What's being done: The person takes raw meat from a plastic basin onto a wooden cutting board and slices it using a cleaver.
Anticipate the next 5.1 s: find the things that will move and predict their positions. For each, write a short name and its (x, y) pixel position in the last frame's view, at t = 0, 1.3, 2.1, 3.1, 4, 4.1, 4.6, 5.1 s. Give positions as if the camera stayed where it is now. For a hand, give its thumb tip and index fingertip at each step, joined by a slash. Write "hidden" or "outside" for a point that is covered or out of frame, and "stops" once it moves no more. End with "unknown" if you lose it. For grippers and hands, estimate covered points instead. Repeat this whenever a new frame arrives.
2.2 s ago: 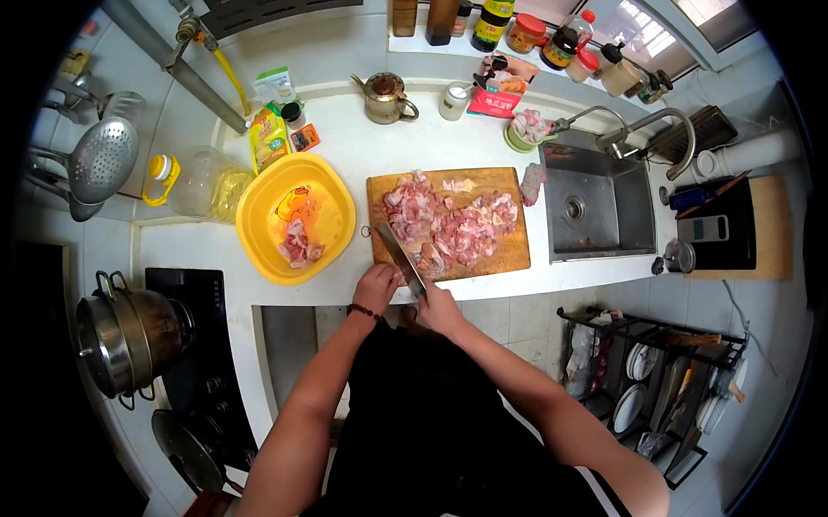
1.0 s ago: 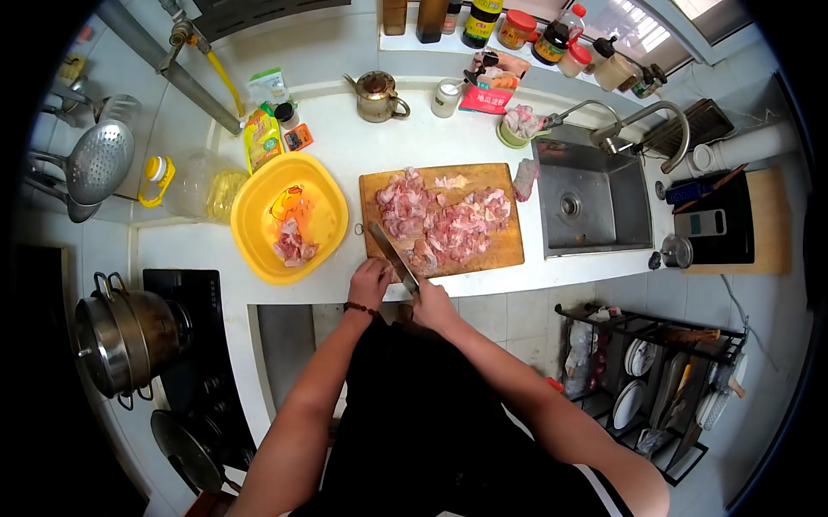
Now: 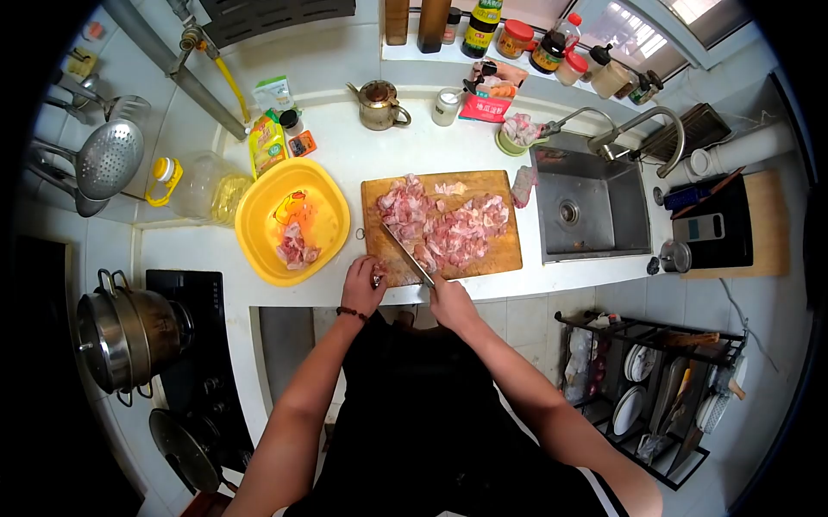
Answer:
steel cleaver: (410, 257) (383, 258) (380, 253) (397, 263) (450, 247) (452, 246) (440, 244) (368, 244)
small piece of raw meat: (378, 275) (388, 275) (390, 275) (389, 277) (422, 260) (422, 260) (422, 260) hidden
left hand: (380, 275)/(378, 264) (388, 275)/(385, 271) (385, 278)/(385, 274) (385, 277)/(383, 274) (389, 215)/(386, 218) (399, 207)/(392, 204) (313, 225)/(315, 215) (296, 244)/(288, 232)
right hand: (436, 293)/(434, 286) (412, 289)/(411, 283) (408, 291)/(405, 273) (425, 299)/(422, 290) (457, 286)/(459, 282) (458, 284)/(459, 281) (445, 284)/(446, 279) (377, 285)/(380, 278)

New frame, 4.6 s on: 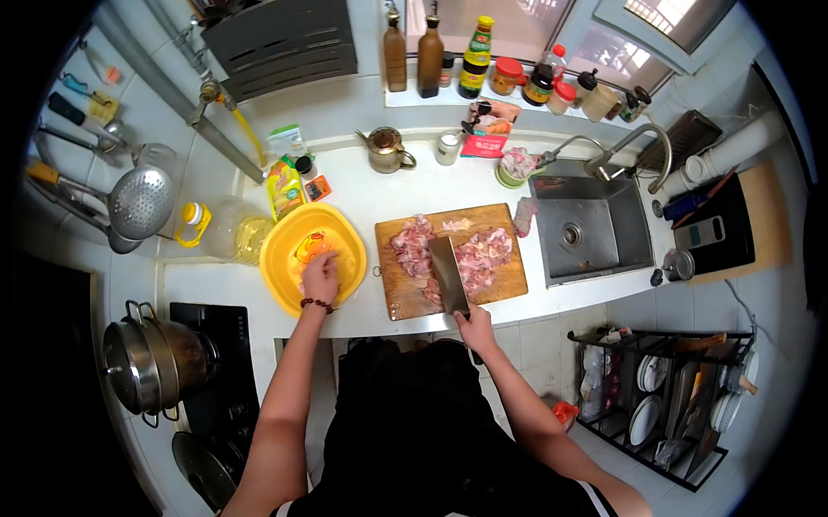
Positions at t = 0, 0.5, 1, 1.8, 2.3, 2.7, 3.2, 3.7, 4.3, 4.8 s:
steel cleaver: (449, 277) (384, 280) (382, 287) (384, 294) (392, 297) (383, 288) stops
left hand: (334, 265)/(335, 255) (317, 280)/(309, 270) (321, 269)/(318, 264) (327, 267)/(326, 262) (326, 273)/(325, 271) (323, 275)/(326, 269) (312, 295)/(314, 282) (308, 282)/(310, 275) (304, 270)/(306, 266) (304, 268)/(304, 266)
right hand: (455, 312)/(456, 308) (394, 316)/(396, 310) (385, 325)/(390, 323) (384, 334)/(390, 331) (390, 335)/(395, 334) (384, 327)/(389, 325) (380, 324)/(385, 321) stops

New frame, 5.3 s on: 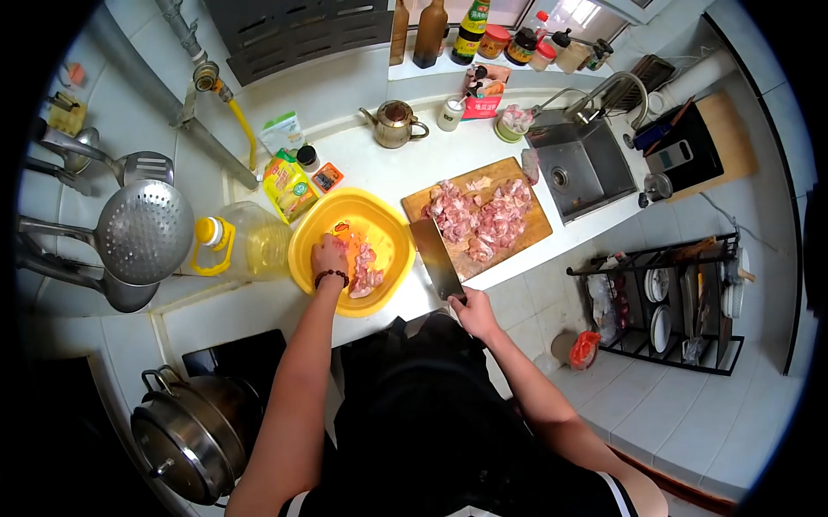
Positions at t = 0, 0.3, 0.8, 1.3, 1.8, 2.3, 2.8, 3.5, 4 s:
steel cleaver: (437, 260) (446, 259) (466, 248) (475, 245) (484, 243) (499, 248) (505, 248) stops
chunk of raw meat: (340, 242) (350, 239) (350, 233) (352, 240) (388, 241) (454, 258) (459, 255) (456, 249) (454, 251)
left hand: (343, 255)/(332, 242) (352, 244)/(338, 238) (342, 224)/(345, 237) (342, 234)/(343, 252) (397, 237)/(393, 239) (460, 260)/(454, 254) (458, 262)/(459, 248) (461, 265)/(459, 259) (464, 264)/(460, 261)
right hand: (451, 298)/(451, 294) (460, 296)/(460, 294) (481, 284)/(480, 283) (491, 279)/(490, 278) (502, 276)/(500, 274) (516, 276)/(512, 272) (520, 277)/(517, 273) stops

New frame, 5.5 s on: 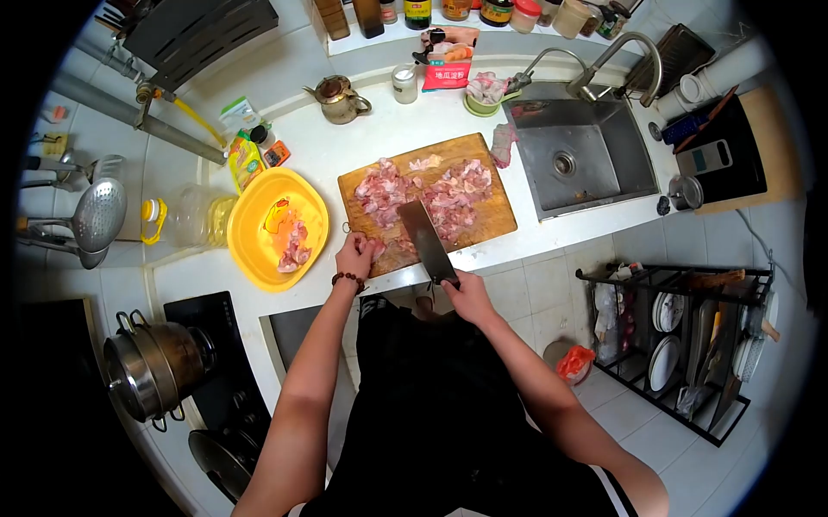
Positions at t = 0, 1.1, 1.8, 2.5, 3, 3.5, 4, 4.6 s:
steel cleaver: (427, 243) (379, 246) (381, 245) (369, 244) (381, 248) (374, 236) stops
left hand: (373, 241)/(365, 240) (373, 260)/(365, 247) (371, 261)/(368, 248) (370, 262)/(368, 248) (373, 265)/(373, 250) (371, 267)/(374, 252) (371, 266)/(371, 251) (381, 266)/(380, 264)
right hand: (444, 282)/(441, 273) (408, 280)/(410, 279) (411, 280)/(412, 275) (395, 272)/(398, 261) (406, 284)/(406, 272) (398, 270)/(396, 254) (403, 270)/(403, 261) (400, 270)/(401, 262)

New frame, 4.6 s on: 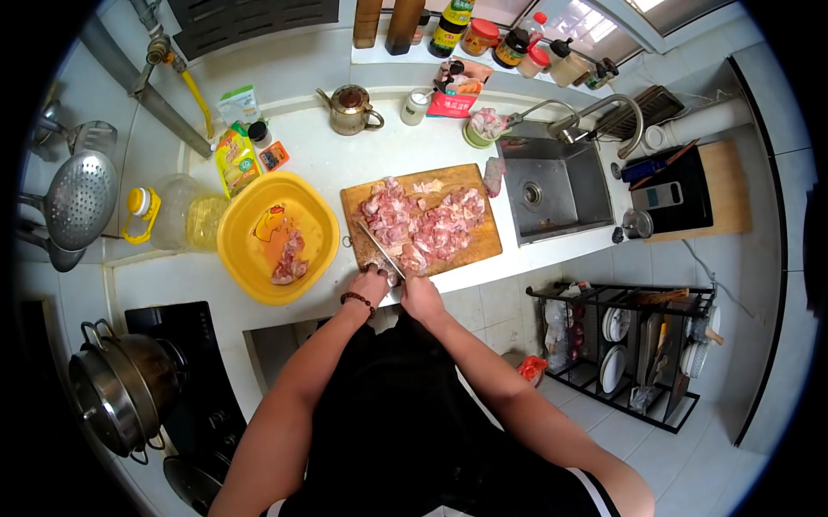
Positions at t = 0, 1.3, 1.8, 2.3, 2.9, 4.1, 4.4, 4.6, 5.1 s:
steel cleaver: (383, 252) (396, 254) (410, 251) (384, 251) (397, 261) (392, 249) (395, 256) stops
chunk of raw meat: (384, 274) (362, 272) (380, 267) (378, 267) (377, 265) (386, 268) stops
left hand: (382, 282)/(379, 280) (367, 280)/(365, 273) (379, 274)/(374, 257) (377, 274)/(376, 262) (375, 257)/(376, 253) (383, 271)/(381, 259) (383, 275)/(381, 263) stops
right hand: (407, 287)/(407, 279) (422, 282)/(420, 273) (428, 287)/(430, 283) (406, 289)/(408, 282) (413, 296)/(417, 294) (406, 287)/(412, 285) (409, 293)/(413, 289) (409, 296)/(410, 290) (414, 298)/(416, 296)

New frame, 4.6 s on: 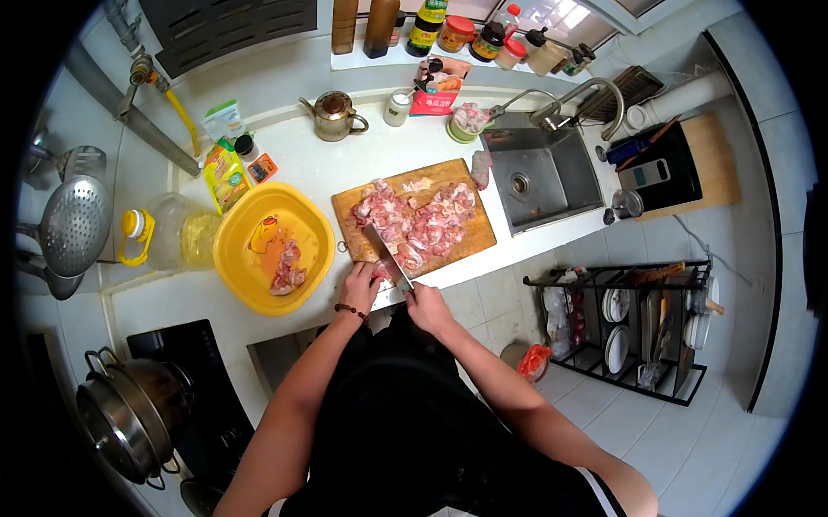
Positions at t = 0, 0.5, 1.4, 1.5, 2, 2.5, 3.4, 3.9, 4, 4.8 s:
steel cleaver: (389, 260) (394, 261) (405, 252) (406, 252) (400, 259) (391, 266) (396, 263) (394, 259) (392, 256) (392, 253)
right hand: (409, 294)/(409, 288) (414, 296)/(416, 294) (420, 291)/(422, 291) (421, 291)/(423, 291) (418, 296)/(420, 296) (412, 297)/(413, 297) (426, 292)/(426, 293) (426, 291)/(424, 289) (424, 288)/(423, 286) (421, 282)/(421, 280)

